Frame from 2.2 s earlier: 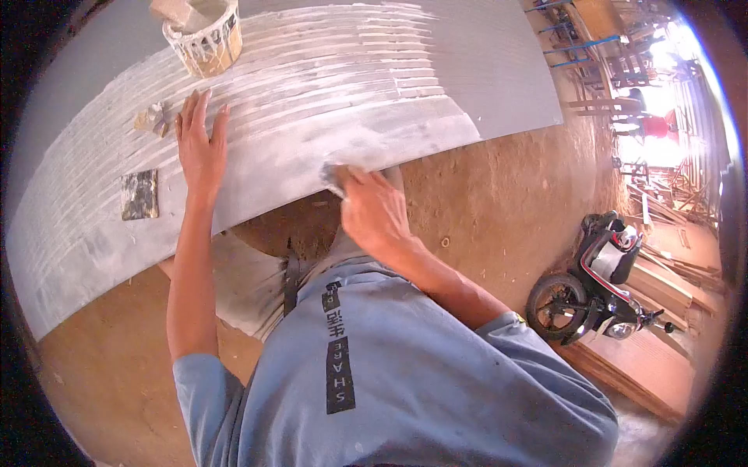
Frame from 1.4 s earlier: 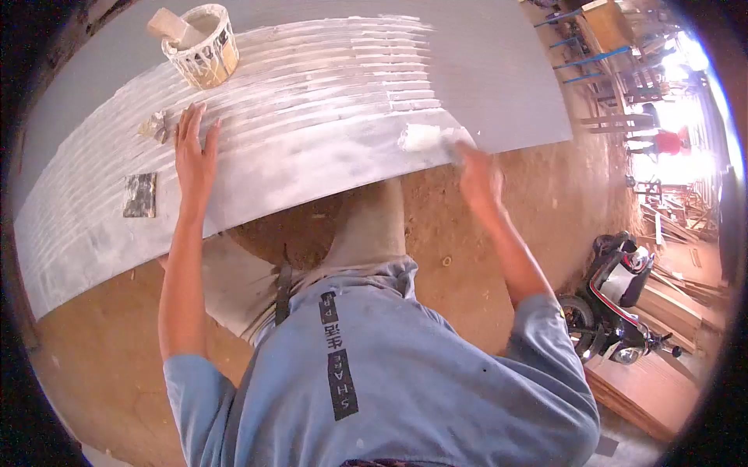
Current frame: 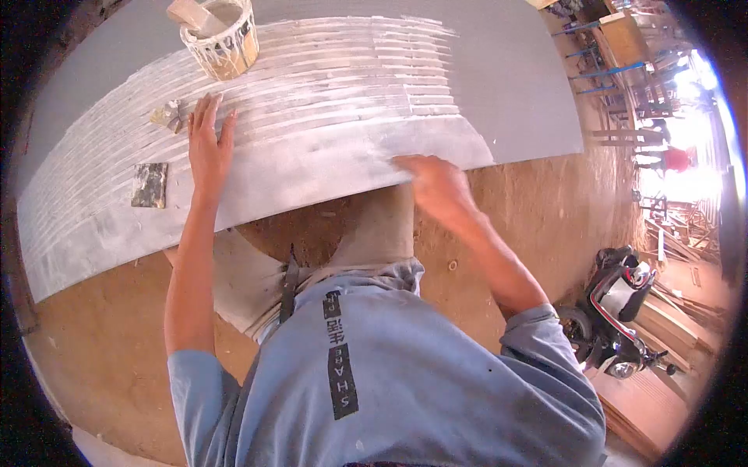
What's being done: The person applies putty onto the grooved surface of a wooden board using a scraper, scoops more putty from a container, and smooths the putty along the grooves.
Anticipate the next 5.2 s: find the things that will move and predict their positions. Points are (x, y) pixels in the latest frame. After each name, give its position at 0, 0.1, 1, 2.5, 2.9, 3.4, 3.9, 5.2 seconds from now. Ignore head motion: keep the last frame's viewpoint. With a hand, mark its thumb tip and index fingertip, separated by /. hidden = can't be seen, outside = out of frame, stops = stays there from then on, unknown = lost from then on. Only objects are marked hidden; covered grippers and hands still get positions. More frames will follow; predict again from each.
wide putty-covered metal scraper: (403, 163) (427, 142) (440, 121) (340, 79) (346, 107) (412, 67) (408, 32) (421, 89)
left hand: (232, 110)/(217, 94) (230, 114)/(216, 97) (231, 112)/(218, 95) (229, 115)/(214, 97) (222, 112)/(210, 95) (217, 119)/(207, 103) (223, 114)/(213, 97) (226, 114)/(215, 98)
right hand: (423, 180)/(401, 159) (454, 152)/(426, 128) (464, 128)/(440, 111) (366, 85)/(347, 70) (364, 128)/(346, 110) (415, 94)/(410, 84) (425, 40)/(408, 24) (451, 101)/(426, 82)

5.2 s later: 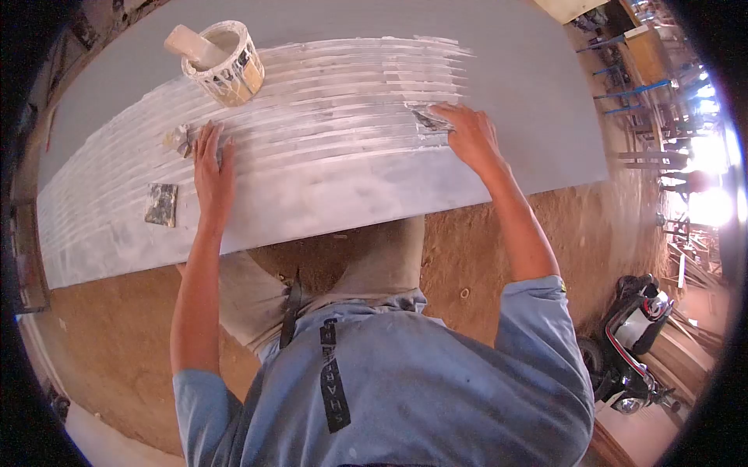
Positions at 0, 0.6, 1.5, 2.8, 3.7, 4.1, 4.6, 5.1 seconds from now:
wide putty-covered metal scraper: (430, 118) (453, 166) (396, 46) (420, 154) (235, 103) (239, 45) stops
crumpled putty-stained rag: (179, 140) (179, 140) (179, 140) (179, 140) (179, 140) (179, 140) (173, 141) (285, 144)
left hand: (230, 143)/(220, 126) (230, 141)/(218, 124) (227, 140)/(215, 125) (229, 142)/(218, 125) (168, 239)/(154, 222) (149, 264)/(137, 251) (138, 230)/(126, 220) (142, 227)/(132, 216)
right hand: (461, 131)/(435, 110) (481, 176)/(457, 153) (409, 51)/(392, 39) (448, 161)/(423, 140) (250, 100)/(254, 87) (251, 44)/(251, 52) (166, 168)/(169, 136) (264, 164)/(279, 150)

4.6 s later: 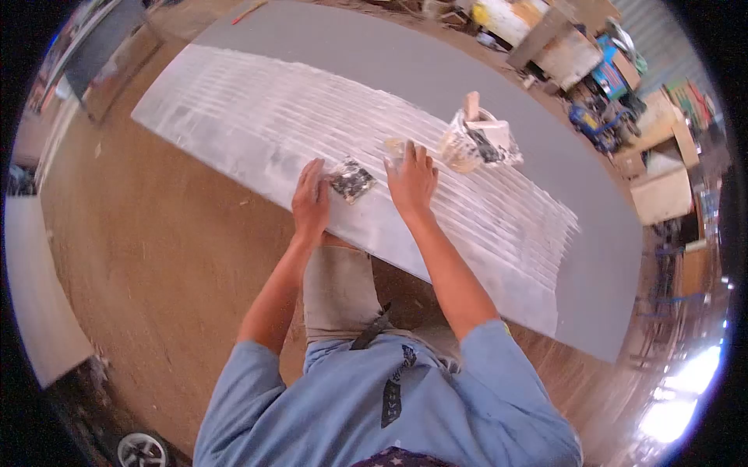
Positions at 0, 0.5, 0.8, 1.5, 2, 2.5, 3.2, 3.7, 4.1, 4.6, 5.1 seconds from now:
crumpled putty-stained rag: (395, 149) (468, 221) (486, 237) (476, 227) (474, 225) (473, 224) (485, 234) (480, 235) (484, 237) (467, 227) (513, 249)
left hand: (327, 180)/(321, 162) (335, 181)/(330, 165) (336, 180)/(332, 165) stops
right hand: (389, 164)/(407, 147) (463, 225)/(469, 223) (487, 242)/(495, 244) (474, 228)/(482, 232) (468, 226)/(478, 230) (470, 226)/(479, 232) (502, 231)/(491, 231) (489, 235)/(484, 237) (486, 232)/(487, 232) (464, 226)/(471, 227) (510, 254)/(518, 252)

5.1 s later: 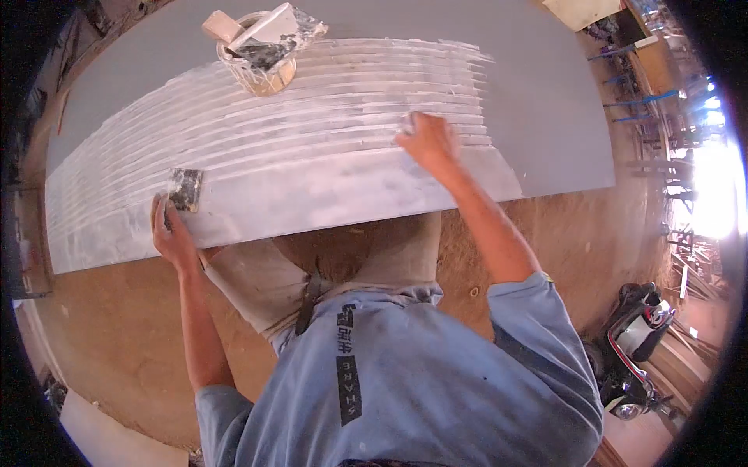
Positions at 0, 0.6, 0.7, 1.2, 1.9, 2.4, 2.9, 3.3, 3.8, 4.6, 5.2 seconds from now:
crumpled putty-stained rag: (407, 125) (467, 131) (387, 124) (302, 121) (469, 114) (273, 114) (490, 106) (374, 99) (367, 92) (320, 93) (427, 84)
right hand: (400, 136)/(411, 127) (455, 126)/(460, 119) (370, 137)/(380, 126) (301, 137)/(311, 124) (452, 119)/(466, 108) (274, 127)/(287, 118) (480, 114)/(491, 100) (360, 110)/(372, 96) (363, 103)/(370, 90) (311, 105)/(325, 95) (421, 92)/(431, 79)

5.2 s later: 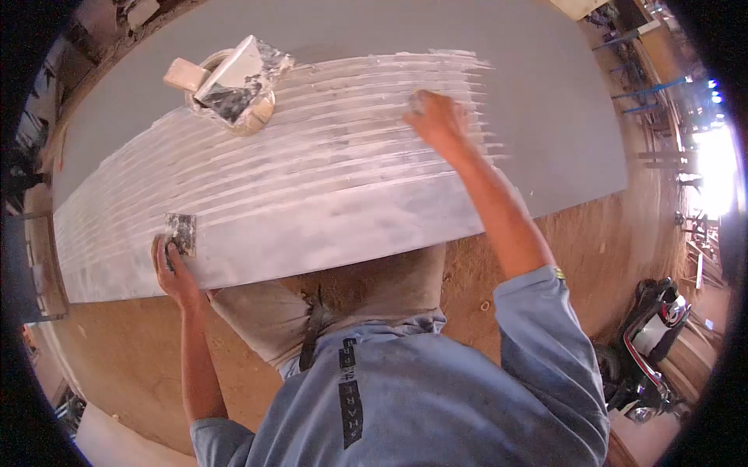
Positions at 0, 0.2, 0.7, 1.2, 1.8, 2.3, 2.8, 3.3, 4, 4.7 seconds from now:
crumpled putty-stained rag: (416, 104) (509, 102) (302, 108) (490, 91) (305, 94) (483, 81) (314, 80) (446, 71) (308, 73) (487, 63)
right hand: (410, 114)/(420, 98) (498, 110)/(512, 99) (295, 117)/(308, 110) (482, 99)/(493, 87) (298, 104)/(312, 95) (474, 90)/(486, 77) (305, 91)/(323, 84) (438, 80)/(447, 67) (298, 83)/(311, 74) (477, 71)/(490, 60)

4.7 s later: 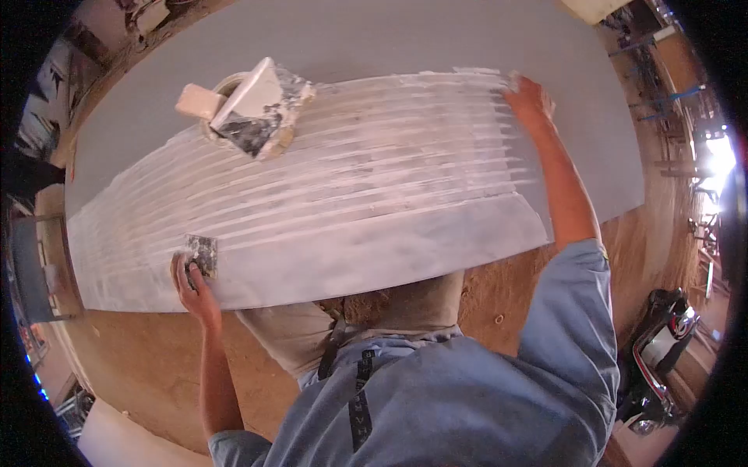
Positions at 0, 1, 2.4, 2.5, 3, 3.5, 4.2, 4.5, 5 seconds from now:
crumpled putty-stained rag: (512, 83) (463, 68) (434, 57) (469, 58) (544, 109) (478, 207) (402, 197) (491, 186) (549, 177)
right hand: (503, 92)/(515, 79) (457, 81)/(463, 64) (429, 69)/(435, 57) (465, 69)/(469, 58) (537, 104)/(541, 109) (467, 205)/(482, 208) (395, 211)/(405, 198) (481, 198)/(493, 179) (533, 180)/(551, 164)

